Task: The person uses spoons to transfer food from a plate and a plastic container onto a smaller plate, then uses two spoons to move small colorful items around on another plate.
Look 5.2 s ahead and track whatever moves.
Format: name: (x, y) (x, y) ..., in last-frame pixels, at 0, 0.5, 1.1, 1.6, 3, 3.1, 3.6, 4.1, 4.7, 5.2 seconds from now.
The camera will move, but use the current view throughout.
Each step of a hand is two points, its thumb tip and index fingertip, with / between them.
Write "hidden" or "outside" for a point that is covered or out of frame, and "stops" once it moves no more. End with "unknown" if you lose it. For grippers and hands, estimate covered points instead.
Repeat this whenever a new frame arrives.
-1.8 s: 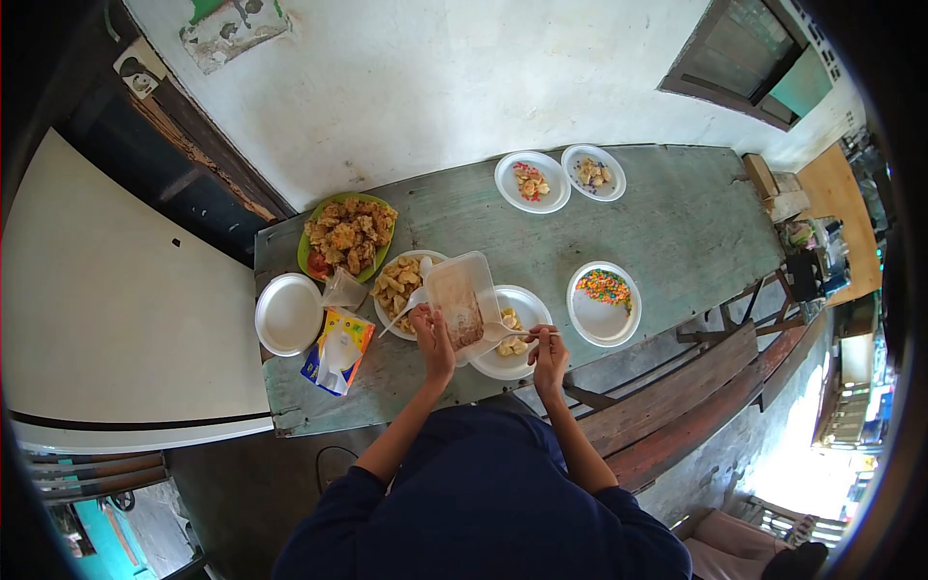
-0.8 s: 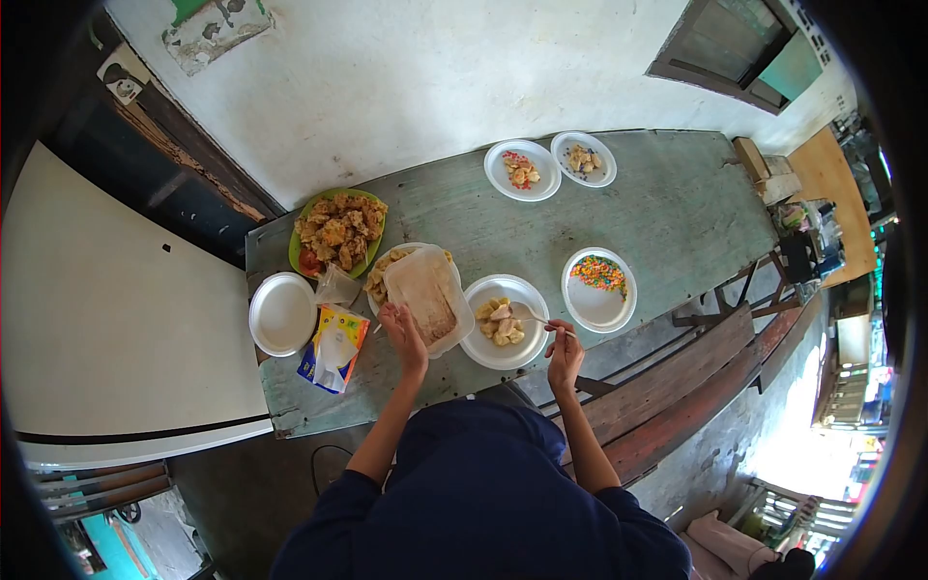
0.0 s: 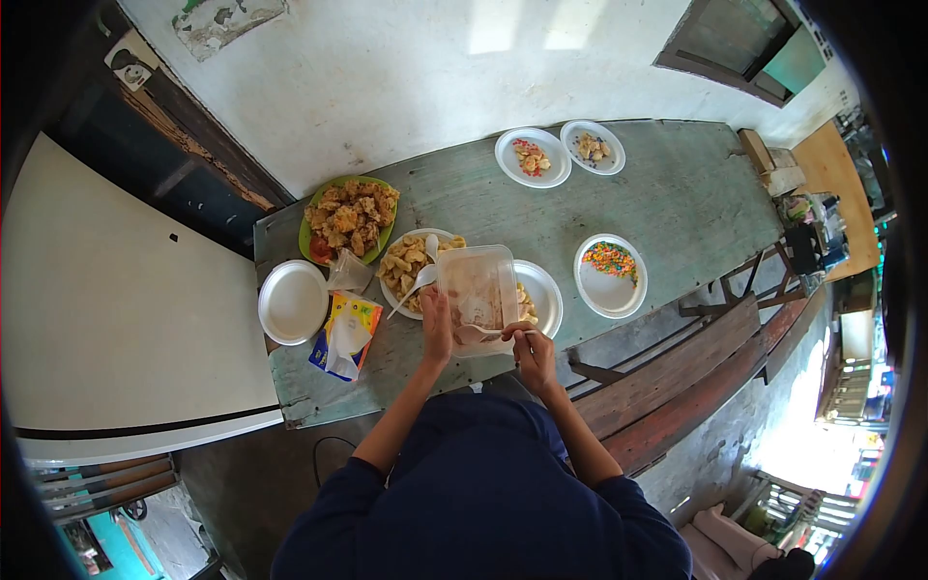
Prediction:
translucent plastic container: (477, 294) (459, 291) (454, 286) (457, 283) (494, 272) (492, 272) (443, 278) (435, 285) (420, 292) (417, 304)
white plastic spoon: (486, 333) (527, 314) (559, 320) (536, 320) (504, 312) (503, 310) (546, 289) (537, 292) (546, 301) (538, 306)
left hand: (439, 295)/(443, 290) (428, 291)/(428, 291) (424, 287)/(422, 287) (427, 285)/(424, 283) (461, 274)/(464, 273) (458, 273)/(461, 271) (413, 283)/(412, 282) (405, 289)/(403, 288) (389, 298)/(387, 296) (383, 303)/(382, 301)
right hand: (520, 329)/(507, 334) (574, 315)/(557, 315) (590, 323)/(578, 323) (562, 324)/(557, 323) (542, 297)/(528, 303) (548, 292)/(534, 296) (586, 282)/(571, 284) (567, 293)/(555, 292) (574, 311)/(564, 306) (556, 323)/(549, 315)

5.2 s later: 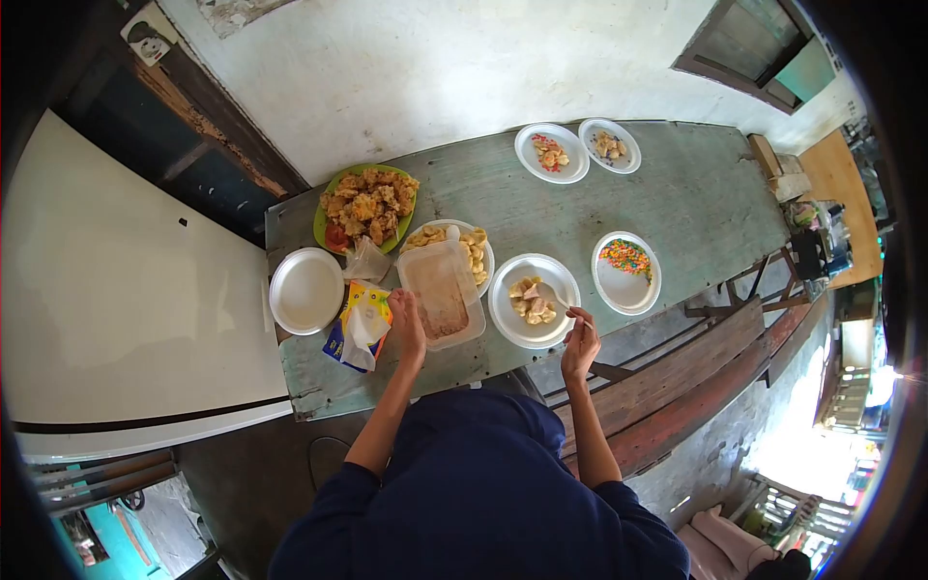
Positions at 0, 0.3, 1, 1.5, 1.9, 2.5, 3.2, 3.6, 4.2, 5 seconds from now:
translucent plastic container: (441, 294) (425, 303) (311, 373) stops
white plastic spoon: (557, 300) (450, 326) (323, 390) stops
white plastic spoon: (452, 235) (452, 235) (452, 235) (456, 250) (534, 302) (625, 274) (652, 278) (657, 271) (687, 249) (656, 241)
white plastic spoon: (421, 288) (421, 288) (421, 288) (421, 288) (441, 282) (492, 270) (631, 263) (628, 260) (598, 235) (640, 237)
left hand: (406, 292)/(405, 291) (384, 304)/(392, 302) (284, 375)/(286, 375) (330, 330)/(316, 318) (426, 299)/(421, 287) (468, 303)/(467, 295) (606, 288)/(606, 287) (601, 287)/(600, 284) (570, 263)/(568, 265) (619, 262)/(616, 261)
right hand: (580, 317)/(573, 309) (467, 336)/(460, 326) (444, 368)/(443, 349) (462, 276)/(471, 265) (543, 343)/(535, 341) (621, 300)/(618, 319) (654, 298)/(642, 311) (657, 292)/(642, 301) (683, 274)/(676, 272) (673, 256)/(667, 252)

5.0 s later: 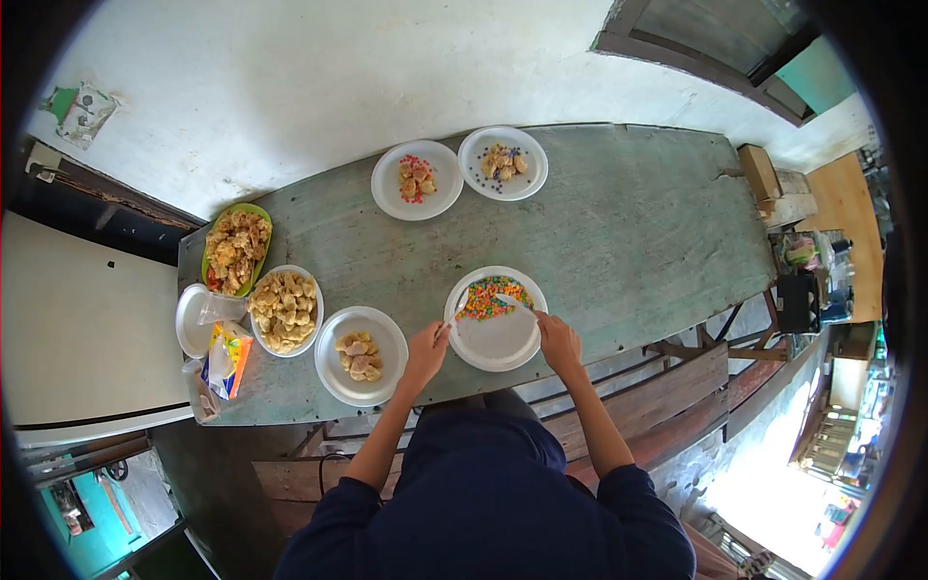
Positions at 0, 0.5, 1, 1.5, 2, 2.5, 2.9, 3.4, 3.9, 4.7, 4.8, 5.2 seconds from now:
white plastic spoon: (515, 303) (528, 317) (522, 321) (530, 314) (525, 302) (522, 312) (525, 320) (516, 333) (515, 333) (513, 350) (519, 340) (528, 326)
white plastic spoon: (455, 310) (468, 320) (458, 334) (461, 329) (459, 314) (462, 310) (465, 327) (461, 338) (463, 336) (460, 340) (459, 341) (459, 350)
left hand: (445, 331)/(447, 328) (450, 341)/(451, 334) (441, 359)/(444, 345) (443, 351)/(446, 339) (439, 336)/(440, 324) (443, 331)/(447, 319) (445, 347)/(448, 335) (441, 359)/(444, 348) (443, 357)/(446, 345) (440, 359)/(443, 348) (440, 361)/(443, 350) (441, 370)/(444, 358)
right hand: (541, 322)/(539, 315) (549, 333)/(544, 324) (546, 332)/(542, 322) (548, 327)/(545, 316) (545, 319)/(542, 312) (543, 323)/(540, 316) (542, 331)/(540, 324) (537, 340)/(534, 332) (536, 344)/(532, 335) (532, 351)/(529, 344) (537, 345)/(534, 337) (549, 337)/(545, 327)

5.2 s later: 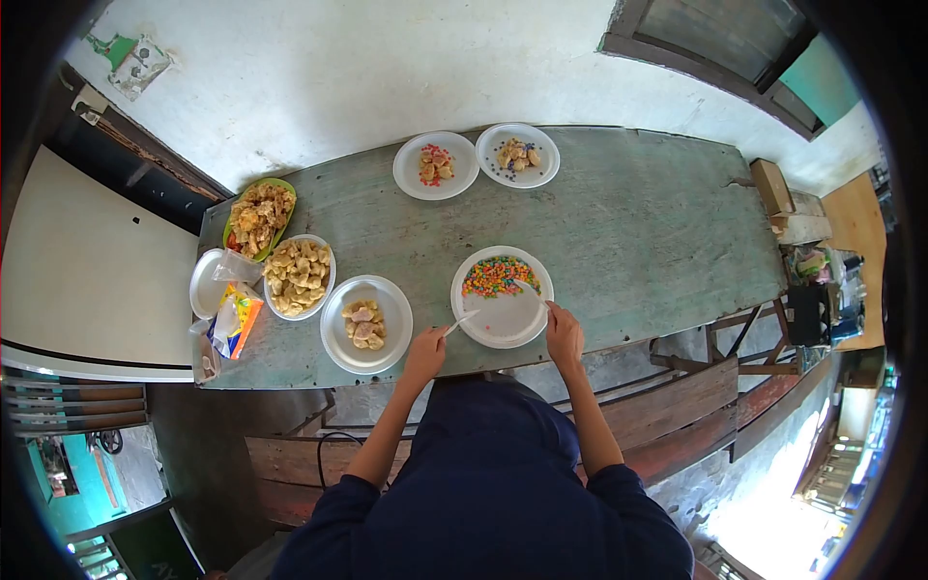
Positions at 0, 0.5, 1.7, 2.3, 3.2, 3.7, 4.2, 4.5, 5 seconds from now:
white plastic spoon: (531, 291) (529, 301) (518, 304) (515, 305) (511, 306) (491, 302) (498, 321) (486, 290) (479, 292)
white plastic spoon: (463, 319) (465, 327) (471, 322) (473, 318) (461, 313) (453, 311) (442, 306) (446, 306) (441, 314)
left hand: (443, 338)/(447, 328) (446, 345)/(450, 335) (451, 342)/(455, 331) (452, 337)/(456, 327) (441, 334)/(445, 323) (432, 333)/(437, 322) (426, 330)/(430, 318) (428, 329)/(433, 318) (424, 337)/(428, 326)

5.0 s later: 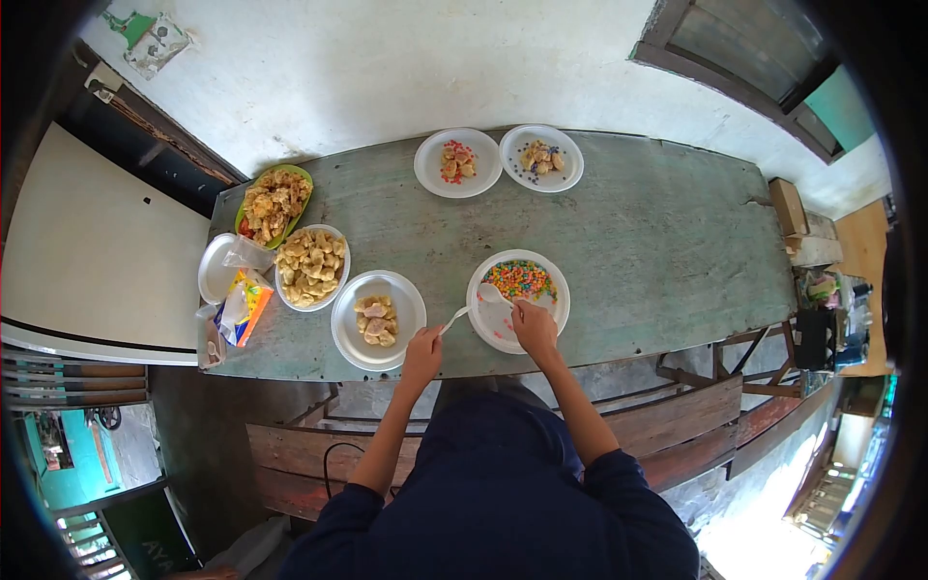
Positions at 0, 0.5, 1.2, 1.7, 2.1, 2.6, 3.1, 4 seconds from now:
white plastic spoon: (496, 296) (517, 338) (537, 294) (538, 303) (542, 297) (537, 302) (537, 308) (540, 313)
white plastic spoon: (457, 316) (457, 315) (497, 309) (500, 307) (505, 308) (509, 315) (501, 312) (496, 309)
left hand: (438, 338)/(442, 327) (439, 337)/(444, 327) (476, 328)/(482, 314) (479, 327)/(484, 311) (483, 327)/(490, 311) (490, 330)/(499, 316) (478, 331)/(485, 314) (473, 329)/(480, 312)
right hand: (517, 308)/(515, 305) (535, 342)/(533, 333) (557, 309)/(556, 304) (560, 314)/(559, 307) (562, 313)/(560, 307) (555, 312)/(555, 306) (555, 315)/(554, 309) (560, 325)/(561, 321)

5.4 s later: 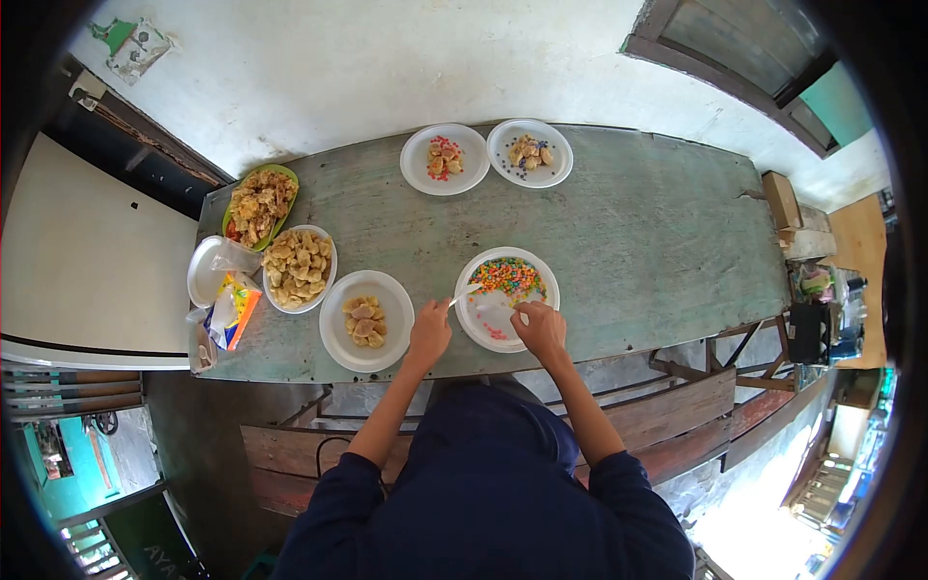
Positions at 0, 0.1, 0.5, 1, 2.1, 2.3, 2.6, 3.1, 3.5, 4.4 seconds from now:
white plastic spoon: (500, 303) (502, 296) (498, 295) (494, 302) (544, 294) (545, 295) (544, 297) (541, 304) (543, 297) (536, 306)
white plastic spoon: (465, 293) (466, 292) (464, 293) (462, 294) (498, 298) stops
left hand: (443, 318)/(448, 301) (444, 318)/(448, 301) (443, 317)/(448, 302) (441, 319)/(445, 303) (477, 320)/(484, 300) (480, 323)/(484, 299) (482, 324)/(484, 299) (471, 318)/(477, 298) stops
right hand: (518, 311)/(519, 307) (516, 309)/(517, 304) (513, 303)/(515, 300) (510, 311)/(510, 306) (564, 305)/(564, 303) (566, 307)/(566, 306) (563, 309)/(564, 309) (564, 318)/(563, 317) (563, 311)/(564, 311) (559, 318)/(559, 319)

